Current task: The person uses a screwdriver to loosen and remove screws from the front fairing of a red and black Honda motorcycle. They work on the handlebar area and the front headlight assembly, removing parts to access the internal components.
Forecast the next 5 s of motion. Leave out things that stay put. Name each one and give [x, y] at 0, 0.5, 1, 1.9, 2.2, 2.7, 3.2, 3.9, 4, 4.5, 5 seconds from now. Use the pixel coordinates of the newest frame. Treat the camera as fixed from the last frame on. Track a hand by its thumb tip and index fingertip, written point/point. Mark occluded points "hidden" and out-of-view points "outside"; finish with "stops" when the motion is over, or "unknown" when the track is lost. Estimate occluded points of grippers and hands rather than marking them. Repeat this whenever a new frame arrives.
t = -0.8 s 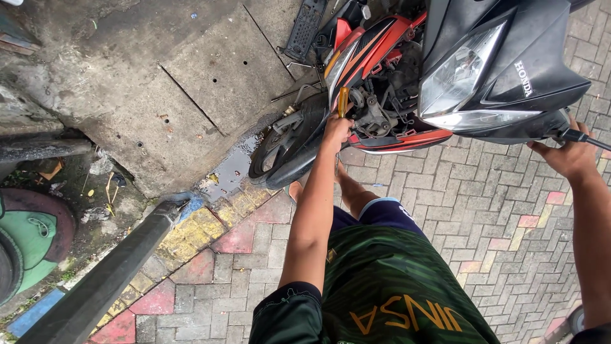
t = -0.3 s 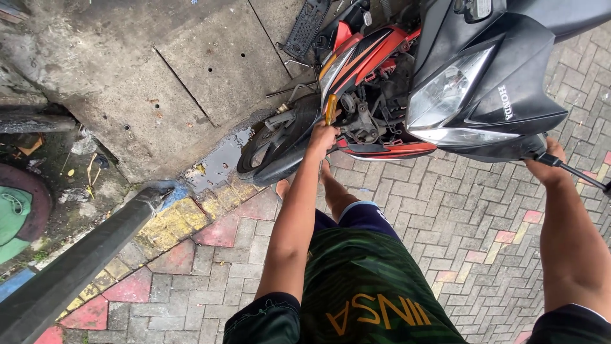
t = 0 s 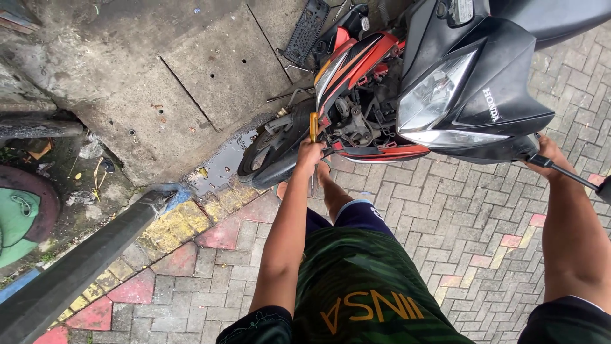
yellow-handled screwdriver: [313, 137] [321, 115] [317, 116] [326, 120] [316, 129] [275, 179] [322, 191] [423, 194] [430, 190] [454, 190] [519, 187]
red and black Honda motorcycle: [487, 100] [486, 102] [485, 103] [489, 98] [482, 95] [463, 85] [432, 66] [432, 78] [442, 77] [441, 63] [441, 63]
left hand: [324, 145]/[322, 135] [330, 120]/[328, 112] [328, 125]/[331, 110] [332, 130]/[340, 122] [323, 138]/[329, 126] [285, 188]/[291, 172] [334, 195]/[334, 179] [430, 199]/[430, 188] [437, 195]/[439, 188] [465, 193]/[456, 176] [511, 176]/[500, 171]
right hand: [517, 149]/[513, 133] [514, 149]/[521, 146] [516, 150]/[521, 143] [517, 147]/[518, 132] [515, 146]/[517, 128] [516, 152]/[521, 130] [498, 153]/[516, 131] [535, 167]/[517, 134] [546, 174]/[526, 133] [556, 133]/[521, 109] [499, 71]/[489, 73]

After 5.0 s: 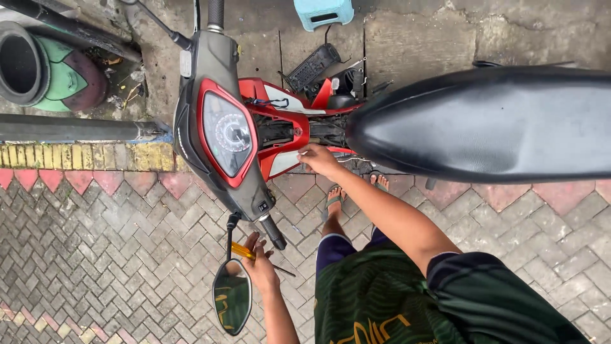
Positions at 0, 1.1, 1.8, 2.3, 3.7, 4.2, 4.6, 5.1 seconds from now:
yellow-handled screwdriver: [258, 258] [289, 236] [383, 197] [352, 244] [181, 300] [87, 244] [61, 221] [30, 205]
left hand: [258, 245]/[255, 235] [285, 243]/[276, 217] [382, 205]/[379, 192] [335, 256]/[326, 259] [183, 297]/[193, 292] [92, 239]/[98, 239] [67, 220]/[75, 229] [7, 189]/[11, 188]
right hand: [298, 156]/[298, 155] [300, 162]/[300, 165] [391, 201]/[383, 188] [360, 253]/[354, 240] [185, 323]/[184, 299] [108, 255]/[111, 236] [67, 238]/[76, 228] [29, 217]/[41, 220]

